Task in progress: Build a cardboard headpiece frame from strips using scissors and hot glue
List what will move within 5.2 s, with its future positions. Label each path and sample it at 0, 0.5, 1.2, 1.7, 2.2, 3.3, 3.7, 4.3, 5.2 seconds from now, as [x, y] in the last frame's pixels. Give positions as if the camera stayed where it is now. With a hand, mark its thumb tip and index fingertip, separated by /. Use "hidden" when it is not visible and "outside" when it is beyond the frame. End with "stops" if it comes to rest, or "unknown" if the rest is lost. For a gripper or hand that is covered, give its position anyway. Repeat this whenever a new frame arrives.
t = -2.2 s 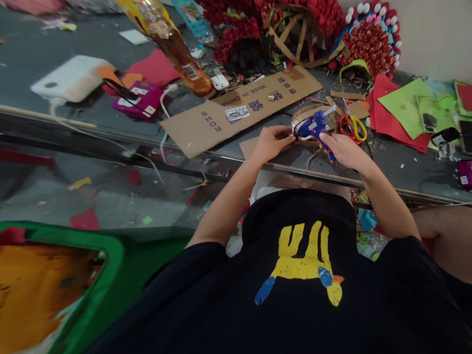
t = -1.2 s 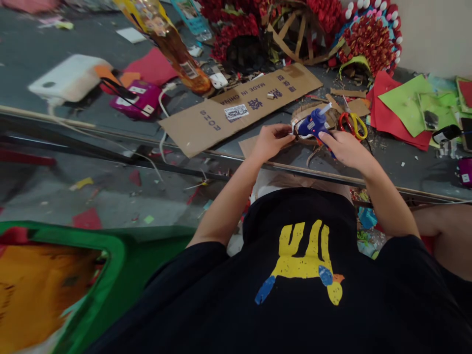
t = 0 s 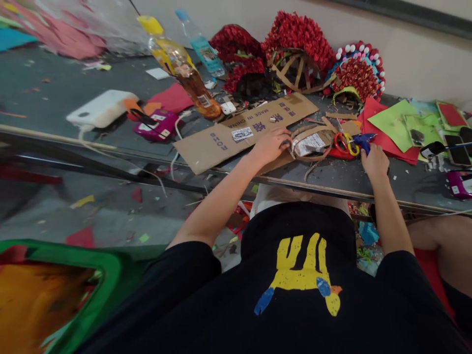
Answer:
cardboard strip headpiece frame: [313, 141] [303, 120] [309, 99] [310, 107] [309, 106] [313, 113] [314, 113] [306, 106] [296, 134]
left hand: [288, 146]/[293, 144] [300, 146]/[307, 147] [313, 162]/[323, 157] [312, 162]/[318, 162] [314, 165]/[320, 165] [314, 163]/[322, 160] [315, 162]/[322, 159] [310, 152]/[319, 151] [297, 158]/[303, 150]
right hand: [363, 150]/[369, 145] [342, 151]/[342, 146] [338, 160]/[342, 150] [340, 164]/[345, 157] [341, 164]/[347, 155] [342, 166]/[348, 156] [343, 166]/[350, 155] [356, 148]/[360, 139] [368, 146]/[377, 137]

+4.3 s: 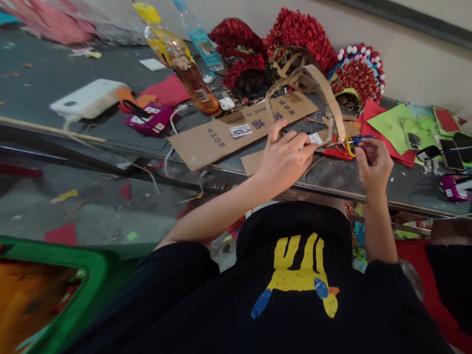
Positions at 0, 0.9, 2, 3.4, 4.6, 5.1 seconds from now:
blue hot glue gun: [361, 141] [368, 137] [365, 184] [361, 185] [349, 172] [348, 171]
cardboard strip headpiece frame: [308, 106] [296, 134] [302, 124] [303, 122] [317, 131] [314, 132]
left hand: [310, 152]/[319, 151] [296, 157]/[302, 150] [294, 169]/[299, 172] [292, 172]/[303, 172] [323, 156]/[319, 124] [327, 159]/[327, 125]
right hand: [355, 149]/[360, 141] [367, 148]/[375, 140] [359, 202]/[351, 200] [353, 204]/[348, 202] [340, 191]/[344, 177] [341, 190]/[346, 176]

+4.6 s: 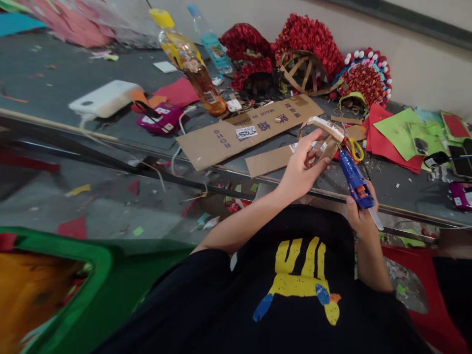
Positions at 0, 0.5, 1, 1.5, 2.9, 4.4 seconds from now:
blue hot glue gun: [355, 178] [354, 177] [353, 178] [352, 179] [384, 141] [374, 145]
cardboard strip headpiece frame: [323, 136] [319, 136] [318, 135] [317, 136] [313, 134] [351, 140]
left hand: [328, 161]/[325, 128] [332, 163]/[333, 129] [335, 165]/[334, 130] [335, 165]/[333, 130] [321, 158]/[316, 123] [328, 188]/[325, 177]
right hand: [345, 197]/[349, 183] [345, 195]/[350, 181] [344, 194]/[350, 183] [345, 195]/[349, 183] [377, 151]/[385, 145] [345, 186]/[341, 184]

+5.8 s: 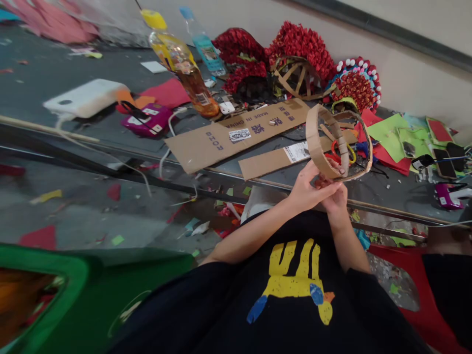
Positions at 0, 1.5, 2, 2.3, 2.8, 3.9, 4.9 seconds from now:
cardboard strip headpiece frame: [337, 142] [297, 124] [300, 117] [287, 109] [275, 112] [286, 140] [285, 138]
red utility knife: [336, 163] [329, 157] [331, 142] [329, 134] [337, 156] [309, 181] [320, 177]
left hand: [340, 183]/[341, 174] [279, 125]/[281, 129] [277, 124]/[280, 129] [264, 115]/[269, 126] [276, 123]/[277, 133] [301, 153]/[299, 152] [303, 147]/[298, 147]
right hand: [331, 174]/[333, 175] [324, 162]/[326, 156] [327, 143]/[327, 141] [327, 135]/[328, 135] [340, 157]/[334, 160] [313, 192]/[304, 184] [327, 170]/[315, 165]

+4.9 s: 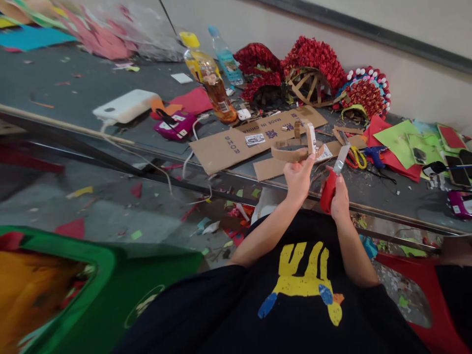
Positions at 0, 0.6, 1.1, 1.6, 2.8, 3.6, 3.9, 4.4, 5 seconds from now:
cardboard strip headpiece frame: [299, 144] [298, 137] [302, 136] [302, 136] [304, 137] [304, 137] [303, 136] [305, 133] [315, 133]
red utility knife: [333, 181] [335, 169] [335, 171] [331, 176] [332, 174] [332, 178] [336, 175] [334, 177] [354, 161]
right hand: [337, 174]/[326, 169] [341, 153]/[330, 157] [336, 156]/[331, 160] [328, 160]/[330, 163] [334, 155]/[325, 159] [332, 158]/[325, 156] [337, 158]/[333, 152] [338, 157]/[338, 151] [358, 156]/[345, 155]

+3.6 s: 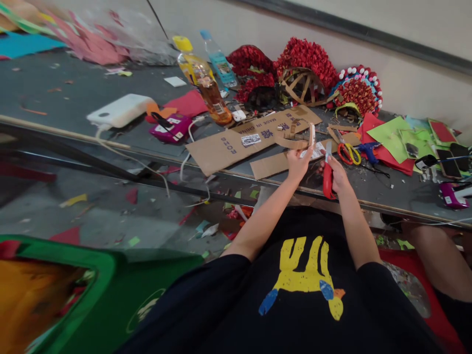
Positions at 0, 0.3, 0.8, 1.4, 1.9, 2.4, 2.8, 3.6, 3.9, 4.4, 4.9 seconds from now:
cardboard strip headpiece frame: [299, 135] [298, 135] [299, 131] [309, 131] [311, 132] [313, 131] [313, 132] [309, 132] stops
red utility knife: [327, 174] [331, 171] [330, 173] [347, 156] [341, 154] [331, 161] [331, 161] [337, 156] [338, 151] [338, 151] [339, 147]
left hand: [313, 145]/[311, 147] [313, 146]/[310, 145] [312, 148]/[309, 147] [310, 144]/[308, 144] [313, 156]/[311, 154] [314, 159]/[313, 156] [313, 158]/[313, 156] [312, 155]/[310, 154] stops
right hand: [326, 155]/[321, 153] [332, 154]/[328, 149] [332, 154]/[332, 148] [351, 151]/[338, 151] [339, 161]/[334, 160] [332, 164]/[330, 161] [330, 163]/[329, 160] [331, 161]/[335, 156] [337, 156]/[332, 154] [333, 153]/[333, 147] [334, 151]/[332, 142]

